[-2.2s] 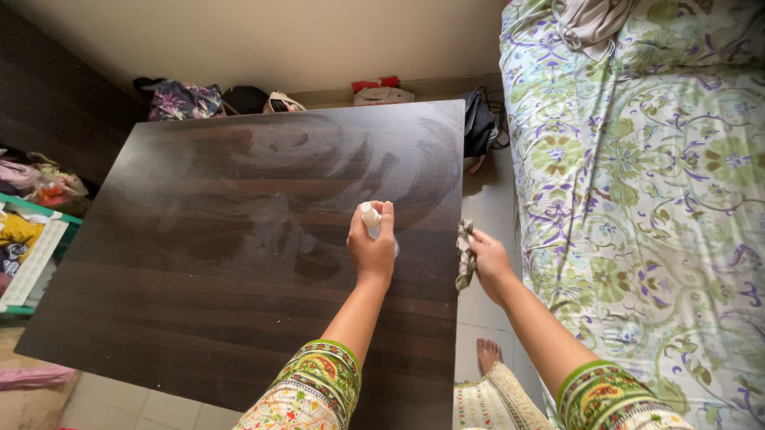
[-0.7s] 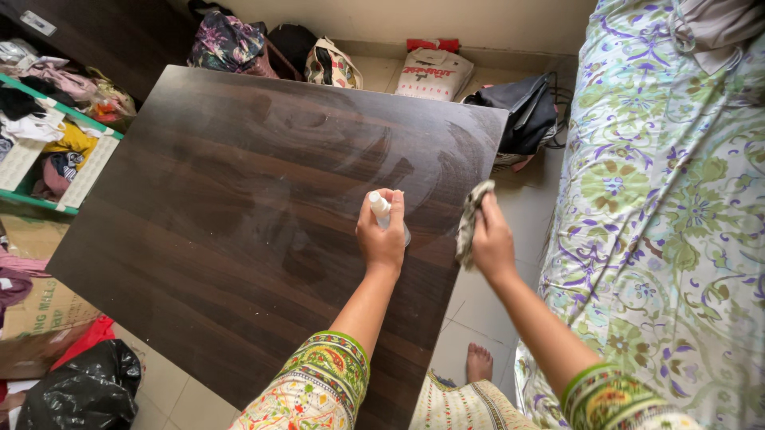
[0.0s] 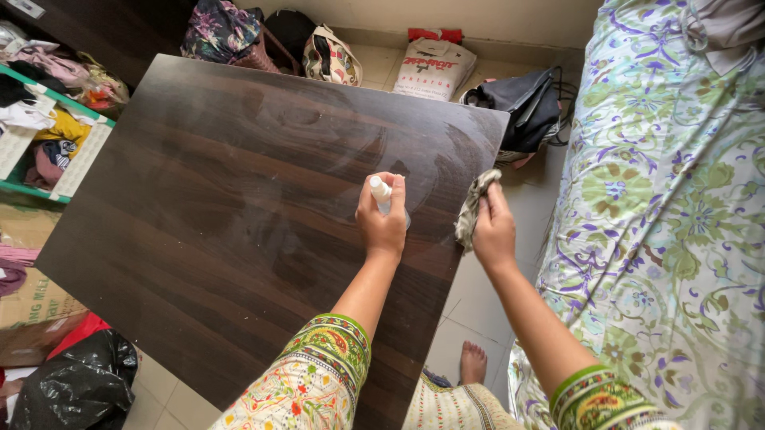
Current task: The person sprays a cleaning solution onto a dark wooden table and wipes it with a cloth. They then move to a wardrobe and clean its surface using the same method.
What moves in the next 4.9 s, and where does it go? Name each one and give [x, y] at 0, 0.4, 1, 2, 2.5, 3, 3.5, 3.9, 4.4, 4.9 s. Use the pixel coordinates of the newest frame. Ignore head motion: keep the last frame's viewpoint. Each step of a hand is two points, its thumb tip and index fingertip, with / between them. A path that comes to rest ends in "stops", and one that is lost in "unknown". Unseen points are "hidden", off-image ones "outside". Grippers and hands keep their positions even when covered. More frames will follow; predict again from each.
small clear spray bottle: [385, 198] [385, 206] [386, 204] [379, 207] [312, 244] [260, 291] [193, 364] [176, 413] outside outside
checked beige cleaning cloth: [473, 209] [500, 168] [501, 146] [494, 101] [488, 196] [478, 307] [436, 388] outside [269, 421] outside
left hand: [399, 178]/[395, 182] [401, 188]/[394, 188] [407, 192]/[391, 187] [402, 199]/[387, 193] [329, 222]/[316, 226] [274, 268]/[264, 272] [207, 341]/[198, 345] [188, 394]/[158, 374] outside outside
right hand: [483, 195]/[491, 176] [506, 154]/[497, 143] [509, 131]/[511, 111] [495, 119]/[493, 93] [490, 176]/[479, 177] [474, 283]/[465, 283] [413, 360]/[412, 351] outside/[325, 429] [272, 407]/[263, 379] [277, 412]/[262, 408]

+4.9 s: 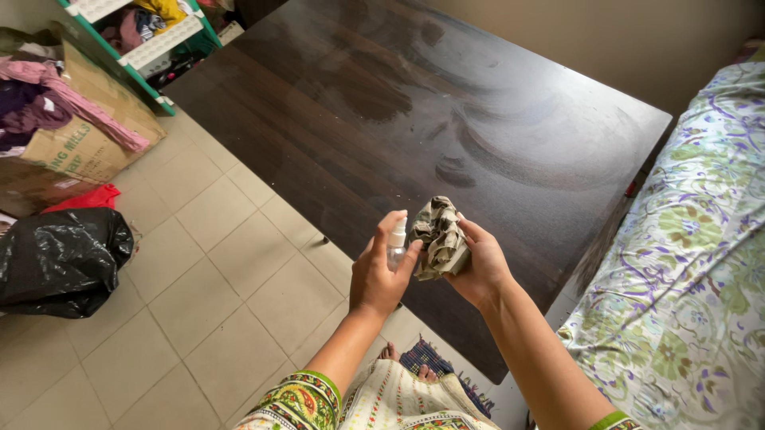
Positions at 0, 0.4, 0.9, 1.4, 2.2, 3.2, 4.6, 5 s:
small clear spray bottle: [396, 245] [380, 231] [271, 151] [246, 117] [271, 104] [310, 23] [338, 15] [336, 25]
checked beige cleaning cloth: [439, 239] [427, 235] [395, 214] [436, 173] [425, 161] [458, 119] [406, 80] [474, 112]
left hand: [418, 244]/[399, 213] [401, 225]/[380, 197] [291, 137]/[269, 111] [266, 106]/[245, 86] [290, 93]/[279, 86] [329, 14]/[320, 10] [356, 9]/[349, 4] [352, 20]/[346, 14]
right hand: [462, 217]/[435, 218] [443, 219]/[436, 200] [369, 228]/[356, 201] [420, 184]/[424, 158] [419, 161]/[423, 134] [445, 125]/[458, 102] [384, 91]/[398, 68] [461, 111]/[483, 94]

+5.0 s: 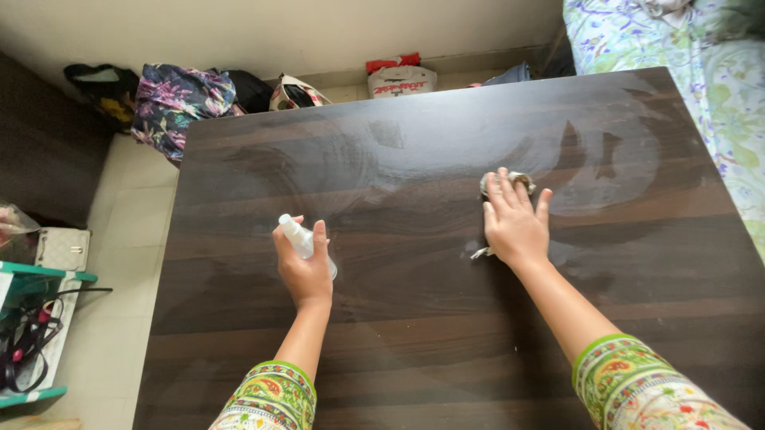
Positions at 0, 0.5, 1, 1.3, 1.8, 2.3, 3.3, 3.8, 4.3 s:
small clear spray bottle: [305, 244] [314, 284] [321, 333] [323, 365] outside outside outside outside [584, 420]
checked beige cleaning cloth: [504, 197] [556, 315] [499, 223] [634, 313] [568, 304] [697, 420] [732, 423] [646, 303] [697, 378]
left hand: [322, 224]/[302, 221] [330, 261]/[307, 260] [334, 305]/[309, 304] [337, 332]/[309, 332] outside [474, 422]/[440, 421] [598, 406]/[562, 409] [604, 410]/[564, 409] [596, 387]/[558, 387]
right hand: [490, 206]/[493, 173] [537, 344]/[539, 303] [488, 231]/[481, 200] [616, 330]/[616, 290] [555, 321]/[543, 284] outside/[671, 414] outside [644, 330]/[614, 295] outside/[667, 379]

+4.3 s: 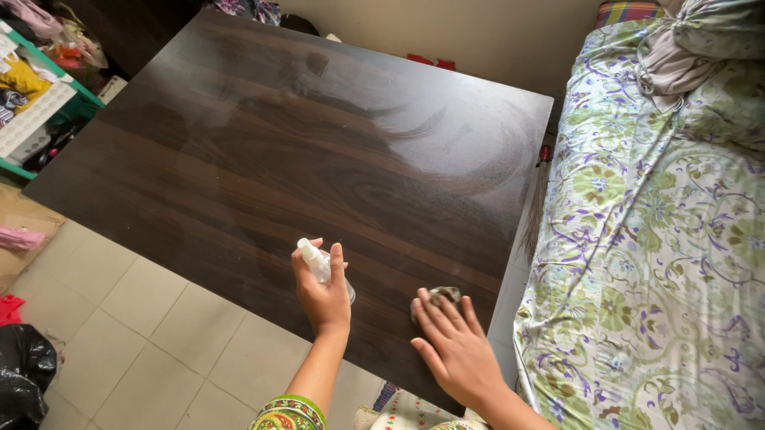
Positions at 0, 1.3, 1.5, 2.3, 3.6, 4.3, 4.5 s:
small clear spray bottle: [322, 266] [389, 199] [390, 192] [410, 152] [505, 97] [484, 97] [483, 103]
checked beige cleaning cloth: [439, 305] [454, 188] [433, 157] [486, 157] [513, 88] [492, 113] [492, 111]
left hand: [339, 246]/[322, 243] [397, 176]/[378, 179] [400, 169]/[380, 173] [422, 132]/[403, 135] [518, 90]/[499, 72] [492, 90]/[475, 71] [490, 97]/[475, 78]
right hand: [418, 338]/[419, 296] [457, 216]/[436, 193] [435, 181]/[418, 159] [488, 186]/[469, 160] [500, 68]/[486, 77] [490, 93]/[476, 100] [489, 90]/[475, 98]

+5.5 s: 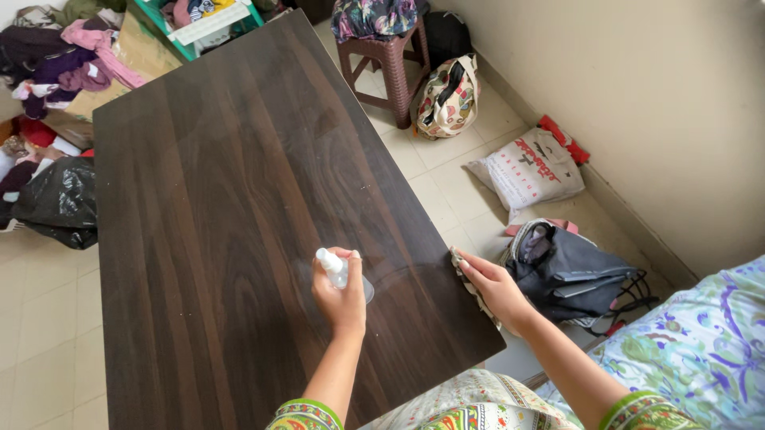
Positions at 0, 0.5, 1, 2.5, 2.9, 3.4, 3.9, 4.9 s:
small clear spray bottle: [339, 272] [342, 272] [340, 275] [340, 268] [347, 252] [377, 254] [368, 255] [389, 251]
checked beige cleaning cloth: [470, 284] [477, 300] [476, 307] [436, 242] [430, 273] [421, 245] [417, 230] [419, 216]
left hand: [355, 254]/[348, 257] [354, 253]/[348, 257] [351, 254]/[344, 259] [349, 247]/[343, 253] [351, 229]/[346, 236] [388, 236]/[377, 239] [377, 237]/[368, 240] [397, 232]/[388, 237]
right hand: [463, 266]/[453, 254] [478, 301]/[466, 274] [471, 289]/[458, 275] [435, 225]/[421, 228] [431, 261]/[423, 244] [422, 228]/[412, 227] [428, 250]/[414, 215] [420, 211]/[411, 185]

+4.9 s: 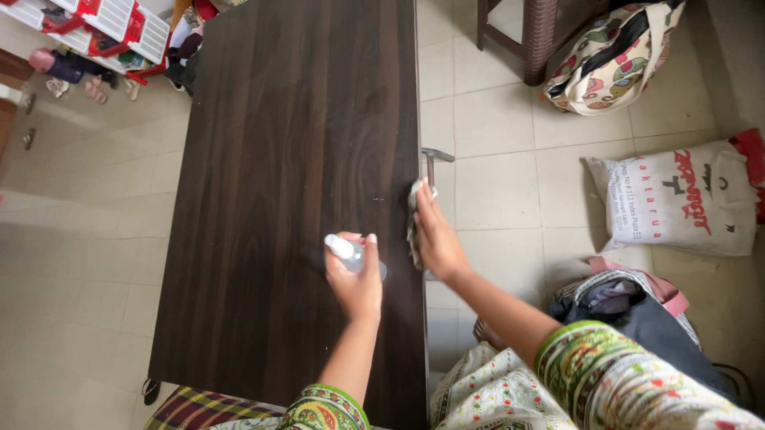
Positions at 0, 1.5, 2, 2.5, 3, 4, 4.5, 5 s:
small clear spray bottle: [351, 256] [397, 222] [388, 194] [372, 202] [350, 202] [308, 195] [309, 182] [307, 156]
checked beige cleaning cloth: [416, 222] [461, 220] [446, 175] [424, 186] [424, 194] [401, 208] [396, 219] [402, 170]
left hand: [372, 237]/[358, 239] [403, 196]/[393, 203] [399, 171]/[387, 176] [381, 178]/[371, 184] [359, 178]/[349, 184] [320, 172]/[308, 177] [321, 161]/[310, 165] [318, 134]/[308, 139]
right hand: [419, 217]/[422, 182] [462, 202]/[454, 189] [448, 157]/[441, 150] [429, 199]/[425, 159] [423, 162]/[415, 183] [410, 175]/[401, 179] [395, 183]/[413, 152] [411, 135]/[401, 142]

